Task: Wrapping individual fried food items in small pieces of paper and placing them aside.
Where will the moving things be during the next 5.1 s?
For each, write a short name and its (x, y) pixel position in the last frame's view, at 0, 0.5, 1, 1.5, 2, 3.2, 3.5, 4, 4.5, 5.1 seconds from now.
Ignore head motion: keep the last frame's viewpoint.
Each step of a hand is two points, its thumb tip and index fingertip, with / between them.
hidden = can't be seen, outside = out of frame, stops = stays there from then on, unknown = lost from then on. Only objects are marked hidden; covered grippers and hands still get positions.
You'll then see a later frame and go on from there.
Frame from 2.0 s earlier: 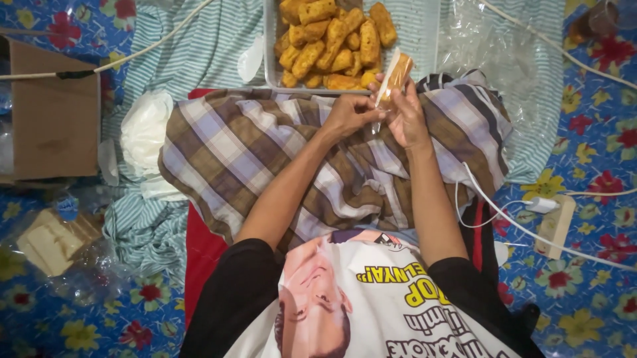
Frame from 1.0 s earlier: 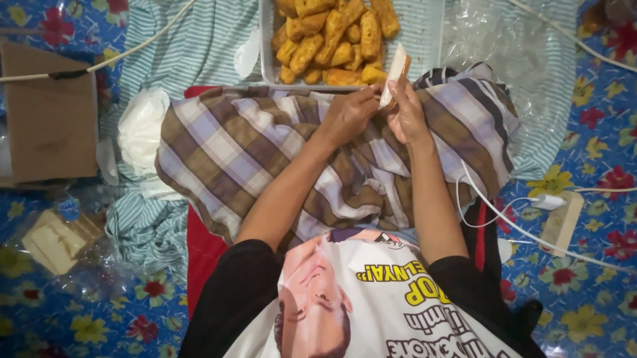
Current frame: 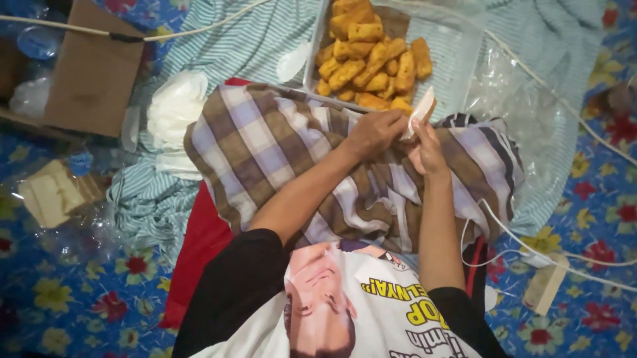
fried snack with white paper in a clear wrapper: (421, 114) (414, 118) (412, 120) (412, 114) (407, 116) (405, 128) stops
left hand: (407, 127)/(402, 125) (403, 125)/(401, 124) (400, 128)/(396, 122) (400, 104)/(397, 100) (402, 100)/(398, 90) (399, 106)/(403, 101) (397, 108)/(397, 102) (398, 107)/(401, 101) stops
right hand: (415, 120)/(409, 116) (408, 126)/(408, 115) (402, 132)/(411, 114) (391, 136)/(412, 110) (385, 140)/(406, 103) (389, 146)/(401, 115) (389, 146)/(401, 120) (385, 144)/(397, 118) (385, 138)/(398, 109) (386, 138)/(397, 106)

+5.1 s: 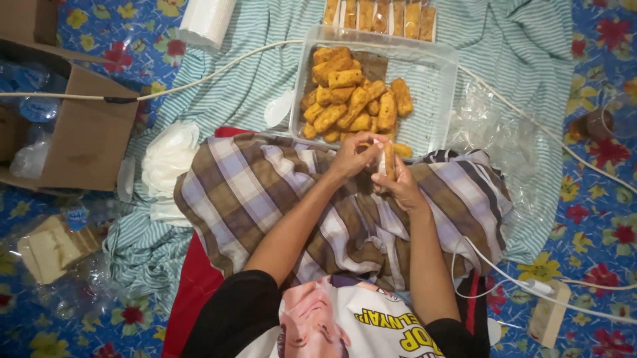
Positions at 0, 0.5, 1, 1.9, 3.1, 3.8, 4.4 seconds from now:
right hand: (371, 178)/(380, 146) (371, 179)/(378, 152) (371, 181)/(378, 161) (373, 180)/(379, 164) (378, 174)/(382, 155) (378, 174)/(380, 157) (376, 177)/(378, 160)

